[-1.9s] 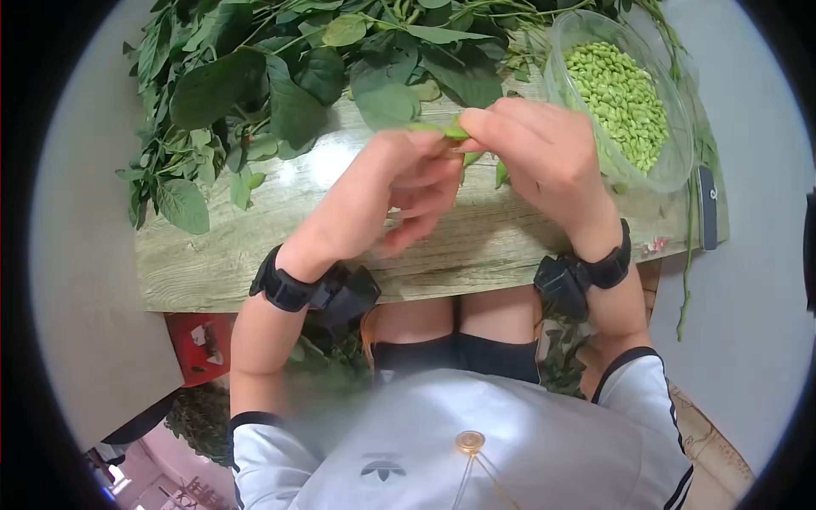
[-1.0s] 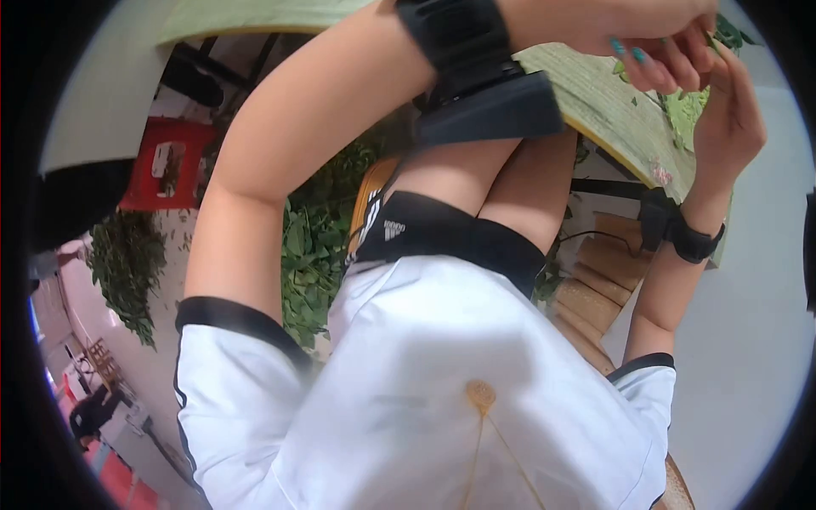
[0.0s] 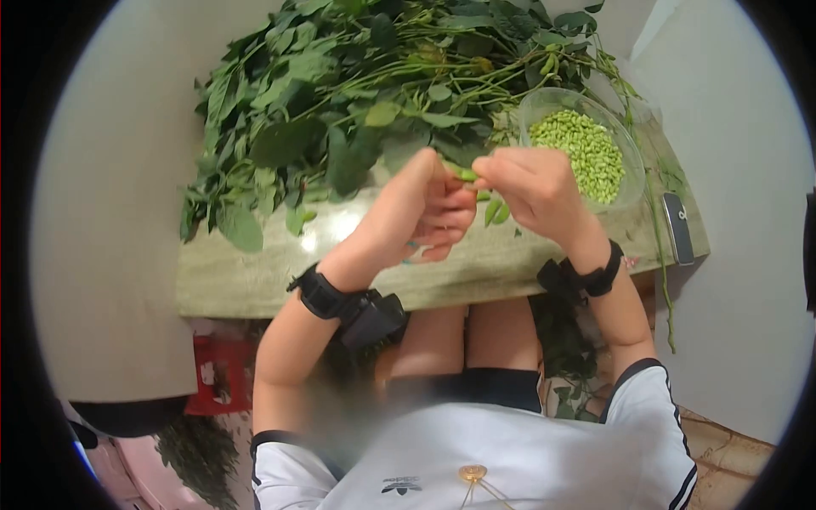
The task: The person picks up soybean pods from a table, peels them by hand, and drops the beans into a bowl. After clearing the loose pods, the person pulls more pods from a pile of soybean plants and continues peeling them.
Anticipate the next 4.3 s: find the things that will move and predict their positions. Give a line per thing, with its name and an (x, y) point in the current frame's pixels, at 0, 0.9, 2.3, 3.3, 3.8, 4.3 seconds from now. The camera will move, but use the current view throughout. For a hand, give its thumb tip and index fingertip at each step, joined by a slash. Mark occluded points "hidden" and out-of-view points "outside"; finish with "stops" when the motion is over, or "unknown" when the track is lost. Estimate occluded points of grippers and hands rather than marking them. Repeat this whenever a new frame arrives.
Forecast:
green soybean pod: (464, 173) (462, 170) (464, 170) (463, 178) (501, 160) (629, 297)
left hand: (443, 161)/(464, 201) (459, 176)/(448, 202) (461, 171)/(470, 175) (450, 179)/(468, 186) (446, 152)/(470, 165) (600, 108)/(580, 91)
right hand: (488, 181)/(480, 171) (479, 163)/(474, 179) (473, 170)/(484, 174) (475, 171)/(482, 172) (518, 161)/(520, 163) (641, 302)/(630, 307)

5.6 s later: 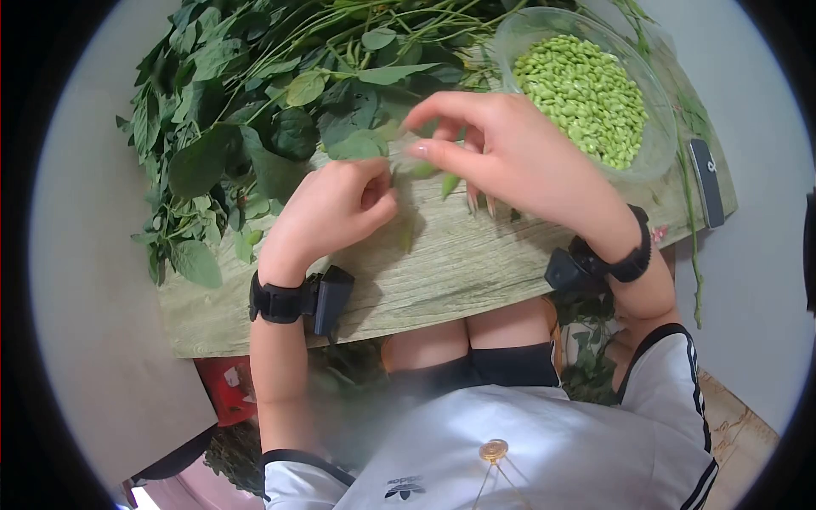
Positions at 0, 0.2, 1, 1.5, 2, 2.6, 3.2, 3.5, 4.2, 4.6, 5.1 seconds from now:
green soybean pod: (393, 172) (396, 167) (393, 174) (397, 125) (400, 137) (397, 149) (396, 157) (398, 153) (621, 305) hidden hidden
left hand: (389, 197)/(374, 195) (388, 193)/(379, 195) (394, 151)/(403, 155) (356, 127)/(377, 147) (368, 135)/(371, 185) (360, 142)/(379, 174) (374, 159)/(401, 166) (389, 166)/(404, 167) (119, 362)/(152, 322) outside outside
right hand: (424, 155)/(426, 143) (412, 190)/(400, 147) (403, 190)/(410, 171) (413, 143)/(418, 145) (411, 152)/(420, 139) (416, 158)/(420, 144) (429, 163)/(423, 157) (408, 150)/(423, 183) (645, 297)/(640, 324) (593, 318)/(588, 316) (440, 186)/(420, 161)

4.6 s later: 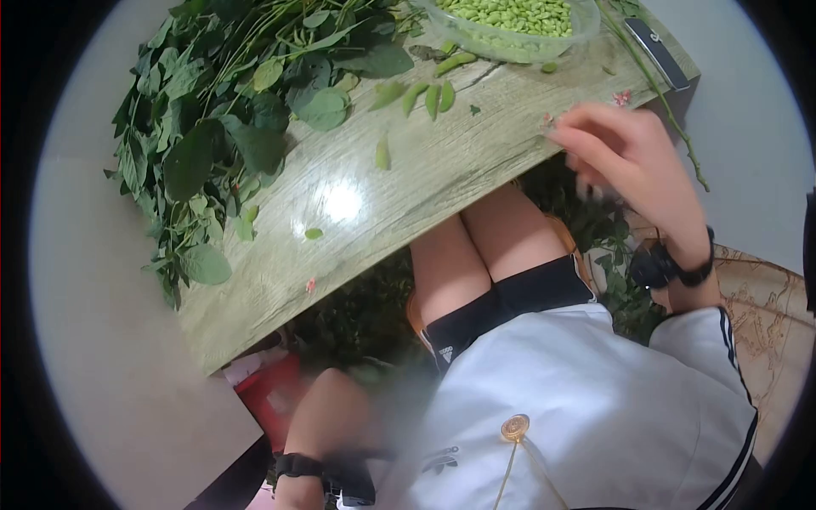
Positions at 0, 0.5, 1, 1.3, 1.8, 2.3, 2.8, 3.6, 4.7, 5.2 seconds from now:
green soybean pod: (388, 96) (382, 99) (354, 103) (318, 68) (354, 70) (357, 79) (357, 86) (357, 79) (358, 75) (355, 84)
left hand: outside outside (302, 83)/(309, 113) (304, 64)/(336, 76) (320, 70)/(341, 97) (322, 68)/(342, 104) (331, 74)/(360, 99) (316, 68)/(354, 115) (331, 72)/(361, 93) (328, 77)/(363, 86)
right hand: (565, 139)/(565, 150) (396, 100)/(372, 85) (374, 82)/(350, 70) (343, 61)/(327, 47) (360, 68)/(346, 58) (362, 82)/(361, 61) (351, 72)/(368, 97) (364, 78)/(362, 59) (357, 56)/(345, 36) (364, 78)/(347, 71)

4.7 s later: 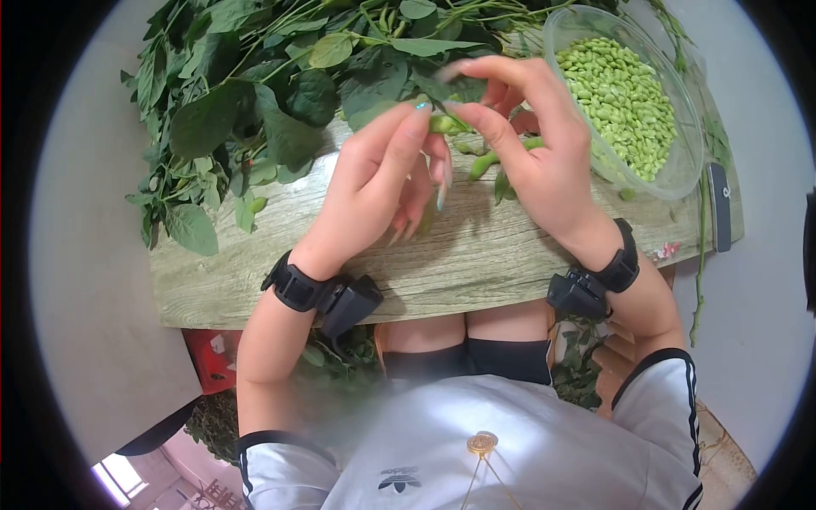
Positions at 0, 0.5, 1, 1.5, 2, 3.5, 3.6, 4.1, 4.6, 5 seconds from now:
green soybean pod: (445, 125) (437, 134) (447, 139) (437, 107) hidden (437, 155) (437, 157) (442, 162) (435, 167) (429, 161)
left hand: (420, 119)/(440, 155) (414, 126)/(447, 149) (429, 131)/(445, 154) (401, 101)/(441, 138) (407, 135)/(423, 182) (421, 171)/(409, 200) (421, 171)/(410, 199) (431, 180)/(427, 202) (405, 182)/(409, 206) (405, 172)/(433, 178)
right hand: (461, 114)/(459, 77) (455, 148)/(439, 126) (462, 155)/(447, 125) (647, 88)/(655, 47) (419, 159)/(440, 168) (421, 120)/(432, 175) (420, 122)/(431, 177) (426, 126)/(422, 180) (419, 134)/(417, 183) (418, 133)/(411, 168)

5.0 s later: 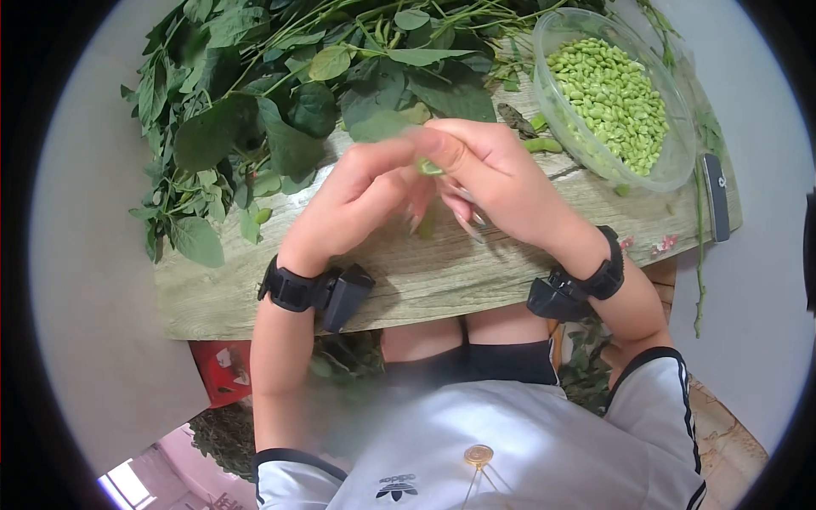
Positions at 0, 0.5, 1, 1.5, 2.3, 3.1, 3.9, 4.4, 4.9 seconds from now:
green soybean pod: (430, 166) (439, 173) (439, 176) (437, 141) (468, 84) (436, 128) (457, 108) (447, 114) (437, 122)
left hand: (407, 178)/(433, 182) (421, 185)/(412, 219) (424, 180)/(424, 204) (396, 132)/(399, 183) (475, 320)/(461, 349) (426, 129)/(460, 188) (379, 92)/(405, 146) (378, 96)/(409, 129) (196, 92)/(293, 111)
right hand: (419, 139)/(413, 173) (425, 135)/(429, 195) (418, 140)/(434, 193) (452, 99)/(435, 155) (492, 57)/(490, 124) (449, 102)/(448, 160) (456, 112)/(458, 134) (444, 139)/(432, 170) (447, 114)/(446, 167)

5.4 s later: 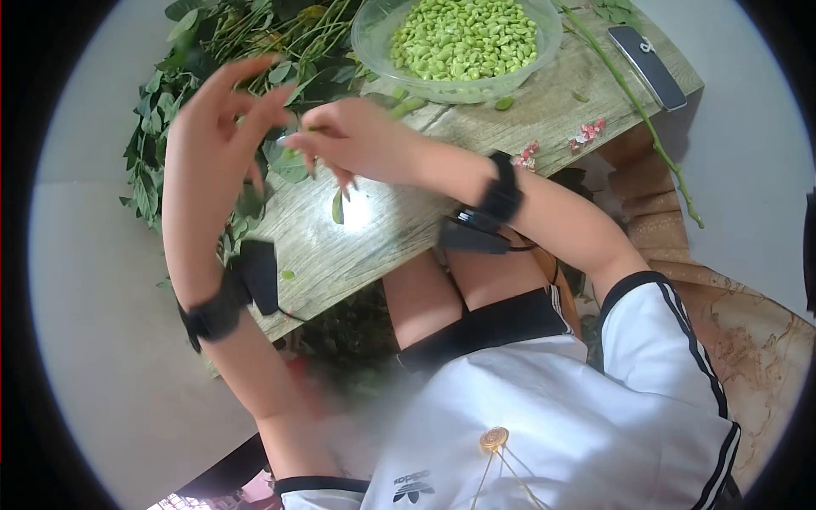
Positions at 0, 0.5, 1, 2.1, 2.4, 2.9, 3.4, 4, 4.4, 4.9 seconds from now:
yellowish-green soybean pod: (338, 205) (338, 205) (311, 149) (327, 154) (331, 158) (324, 161) (325, 149) (323, 165) (325, 157) (594, 234)
left hand: (284, 99)/(278, 79) (340, 220)/(313, 221) (262, 162)/(288, 184) (277, 156)/(301, 163) (287, 162)/(309, 166) (284, 162)/(308, 163) (289, 164)/(292, 176) (303, 162)/(306, 173) (261, 140)/(279, 159) (362, 38)/(333, 9)
right hand: (292, 149)/(318, 168) (614, 219)/(611, 184) (295, 168)/(275, 140) (314, 160)/(304, 146) (321, 153)/(321, 145) (309, 163)/(318, 157) (295, 143)/(310, 162) (312, 157)/(319, 151) (322, 148)/(340, 142) (645, 231)/(641, 230)

